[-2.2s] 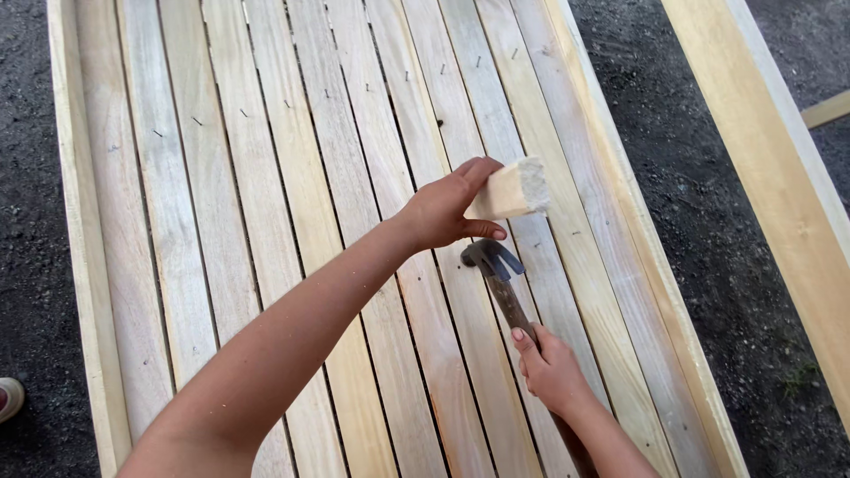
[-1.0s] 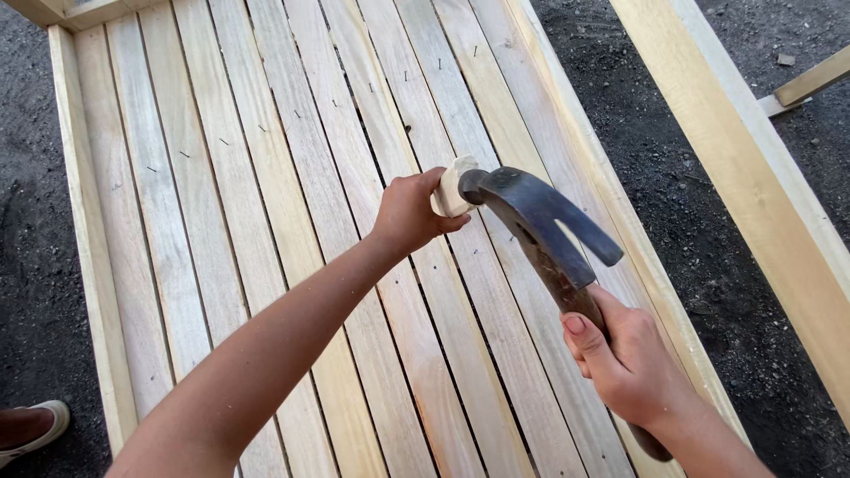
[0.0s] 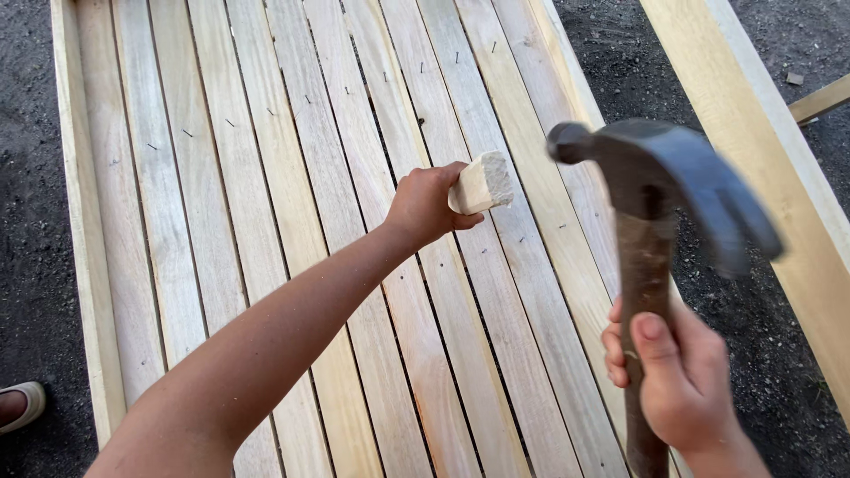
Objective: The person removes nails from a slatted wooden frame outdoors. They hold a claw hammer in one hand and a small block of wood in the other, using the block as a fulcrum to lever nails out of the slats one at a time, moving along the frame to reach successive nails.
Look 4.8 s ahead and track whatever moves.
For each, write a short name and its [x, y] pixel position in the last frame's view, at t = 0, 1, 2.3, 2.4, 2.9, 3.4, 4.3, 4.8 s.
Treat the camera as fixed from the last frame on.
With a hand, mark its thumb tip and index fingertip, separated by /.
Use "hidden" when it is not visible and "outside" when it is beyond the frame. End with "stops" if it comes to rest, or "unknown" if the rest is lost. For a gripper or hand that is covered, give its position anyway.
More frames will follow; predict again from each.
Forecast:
claw hammer with wooden handle: [647, 252] [676, 261] [630, 294] [520, 307] [518, 309] [539, 273] [572, 227] [560, 206]
tapered wooden block: [479, 185] [479, 190] [486, 192] [486, 192] [486, 192] [498, 188] [479, 182] [443, 279]
left hand: [478, 218]/[474, 177] [471, 229]/[469, 182] [430, 207]/[456, 166] [431, 203]/[456, 163] [430, 211]/[454, 163] [489, 223]/[480, 175] [481, 209]/[475, 180] [451, 268]/[452, 238]
right hand: [648, 314]/[616, 318] [661, 340]/[624, 328] [590, 354]/[567, 341] [516, 335]/[518, 354] [513, 324]/[518, 342] [543, 297]/[552, 324] [581, 243]/[589, 277] [553, 226]/[550, 250]

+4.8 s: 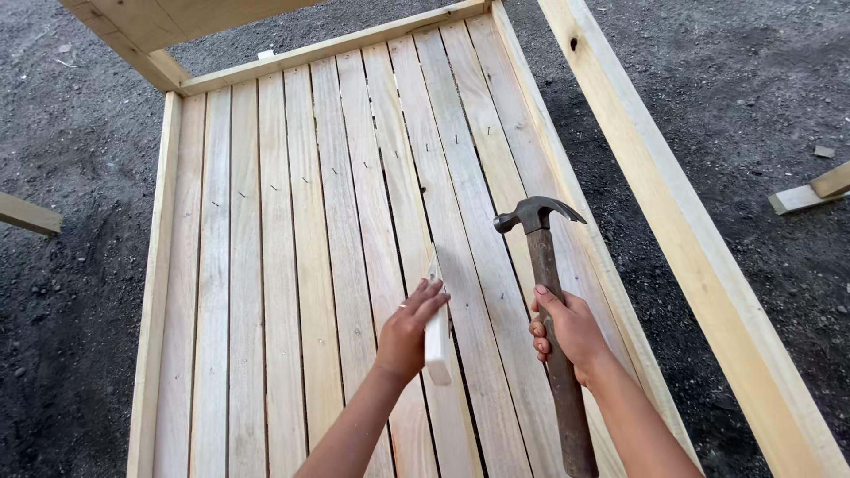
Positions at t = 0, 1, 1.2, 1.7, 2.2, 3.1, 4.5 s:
claw hammer with wooden handle: [546, 268] [591, 269] [563, 299] [588, 299] [594, 293] [699, 270] outside
tapered wooden block: [437, 329] [449, 240] [472, 232] [482, 223] [491, 220] [468, 239] [468, 259]
left hand: [445, 320]/[445, 292] [469, 247]/[460, 222] [487, 240]/[471, 214] [498, 240]/[483, 204] [499, 239]/[485, 207] [481, 242]/[469, 218] [492, 255]/[472, 234]
right hand: [539, 286]/[537, 310] [597, 334]/[572, 334] [569, 335]/[568, 347] [598, 348]/[584, 354] [600, 332]/[591, 345] [702, 332]/[653, 334] [831, 339]/[749, 327]

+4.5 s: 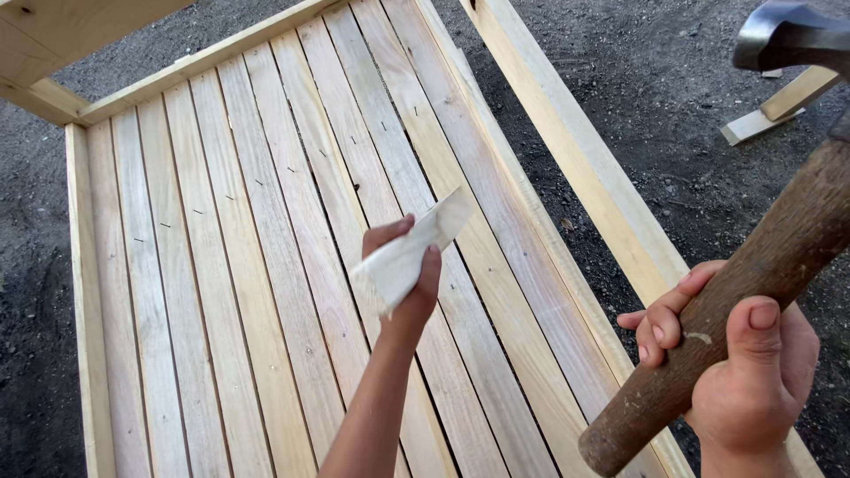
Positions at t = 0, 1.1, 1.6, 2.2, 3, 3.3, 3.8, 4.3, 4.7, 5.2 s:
claw hammer with wooden handle: [777, 232] [688, 264] [629, 290] [603, 279] [579, 332] [583, 324] [597, 287] [627, 321] [603, 325] [596, 325]
tapered wooden block: [409, 255] [515, 175] [510, 185] [505, 185] [512, 187] stops
left hand: [431, 247]/[406, 228] [529, 194]/[507, 160] [525, 208]/[500, 172] [524, 211]/[498, 172] [428, 281]/[415, 256] [429, 295]/[421, 271] [429, 297]/[425, 268] [432, 292]/[427, 269] [400, 304]/[389, 266] [406, 302]/[399, 267]
right hand: [757, 298]/[687, 287] [652, 332]/[629, 326] [618, 344]/[606, 344] [598, 329]/[589, 345] [578, 370]/[577, 373] [583, 361]/[575, 365] [586, 339]/[581, 336] [613, 379]/[603, 367] [594, 379]/[586, 369] [589, 375]/[579, 372]

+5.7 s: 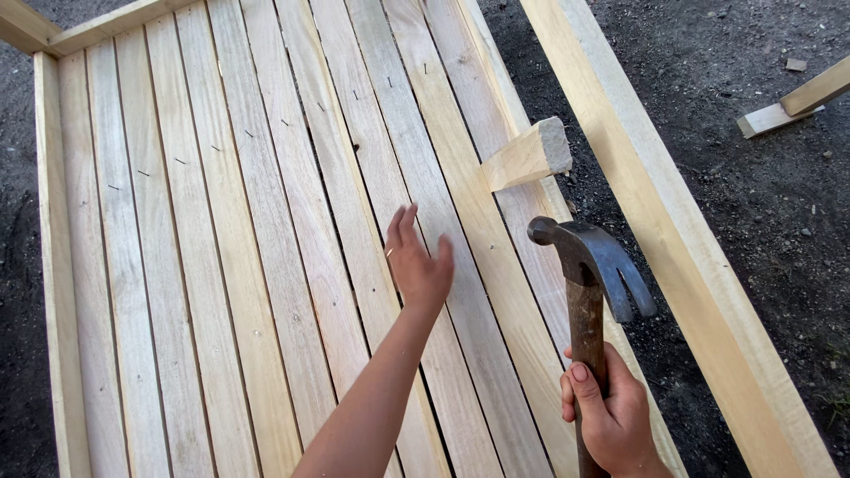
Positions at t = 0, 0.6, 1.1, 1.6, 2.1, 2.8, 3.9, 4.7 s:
claw hammer with wooden handle: [586, 308] [614, 309] [603, 313] [675, 313] [692, 306] [625, 287] [537, 299] [565, 297]
tapered wooden block: [529, 157] [501, 84] [534, 150] [533, 158] [535, 158] [532, 156] [549, 164] [552, 153]
left hand: [444, 234]/[410, 200] [521, 107]/[486, 63] [543, 182]/[513, 140] [545, 187]/[515, 148] [541, 186]/[514, 147] [540, 186]/[513, 144] [431, 274]/[422, 236] [556, 186]/[531, 123]
right hand: [578, 363]/[567, 356] [599, 366]/[587, 356] [592, 365]/[582, 355] [644, 374]/[625, 332] [655, 369]/[629, 336] [616, 342]/[595, 330] [538, 322]/[549, 323] [563, 325]/[555, 344]

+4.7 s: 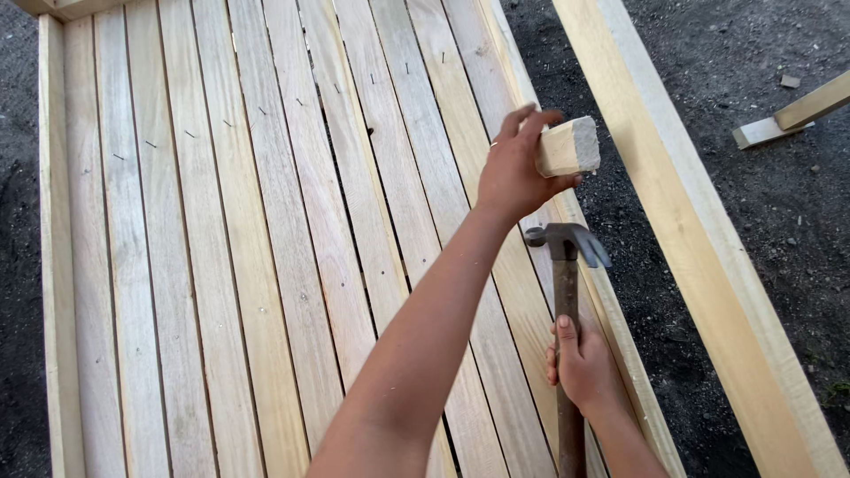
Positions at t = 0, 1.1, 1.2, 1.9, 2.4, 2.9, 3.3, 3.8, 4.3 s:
claw hammer with wooden handle: [566, 292] [559, 294] [559, 294] [545, 285] [598, 279] [572, 301] [681, 295] [579, 256] [562, 274]
tapered wooden block: [563, 149] [367, 221] [371, 229] [445, 178] [433, 186] [443, 193] [443, 185] [440, 187] [409, 230]
left hand: [565, 182]/[544, 118] [400, 210]/[384, 193] [405, 224]/[388, 209] [469, 202]/[453, 158] [457, 205]/[441, 165] [468, 205]/[452, 166] [462, 203]/[448, 165] [453, 208]/[438, 164] [434, 216]/[425, 194]
right hand: [563, 319]/[553, 338] [556, 320]/[548, 338] [557, 321]/[549, 339] [554, 333]/[546, 325] [603, 333]/[575, 332] [574, 341]/[562, 332] [664, 383]/[624, 340] [556, 298]/[562, 294] [549, 312]/[556, 302]

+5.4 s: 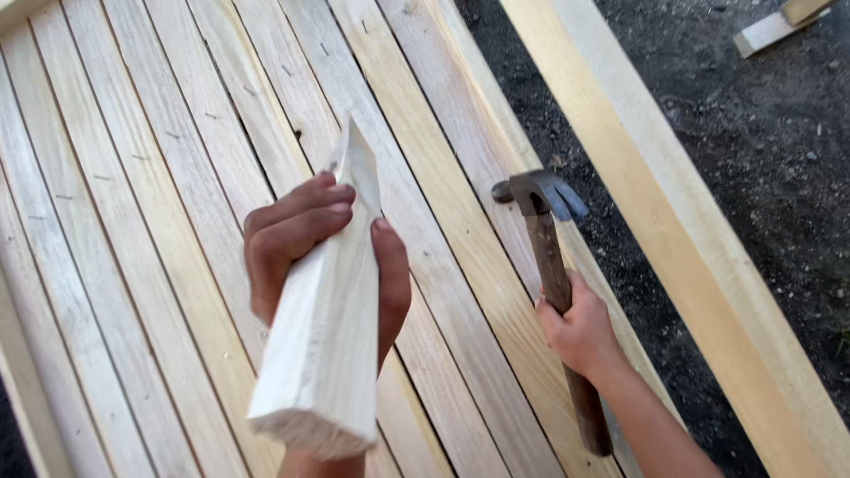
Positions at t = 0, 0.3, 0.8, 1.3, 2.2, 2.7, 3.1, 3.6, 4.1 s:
tapered wooden block: [329, 299] [344, 243] [352, 207] [334, 227] [339, 219] [381, 207] [334, 226] [369, 229] [353, 245]
left hand: [370, 206]/[329, 197] [386, 221]/[349, 204] [398, 206]/[366, 180] [352, 219]/[325, 198] [343, 217]/[317, 203] [382, 195]/[373, 192] [340, 211]/[324, 206] [385, 219]/[356, 205] [339, 249]/[296, 262]
right hand: [540, 299]/[547, 292] [535, 297]/[545, 288] [538, 302]/[549, 287] [536, 290]/[548, 269] [541, 291]/[552, 274] [538, 290]/[550, 272] [540, 291]/[553, 275] [543, 295]/[555, 274] [540, 291]/[554, 268]

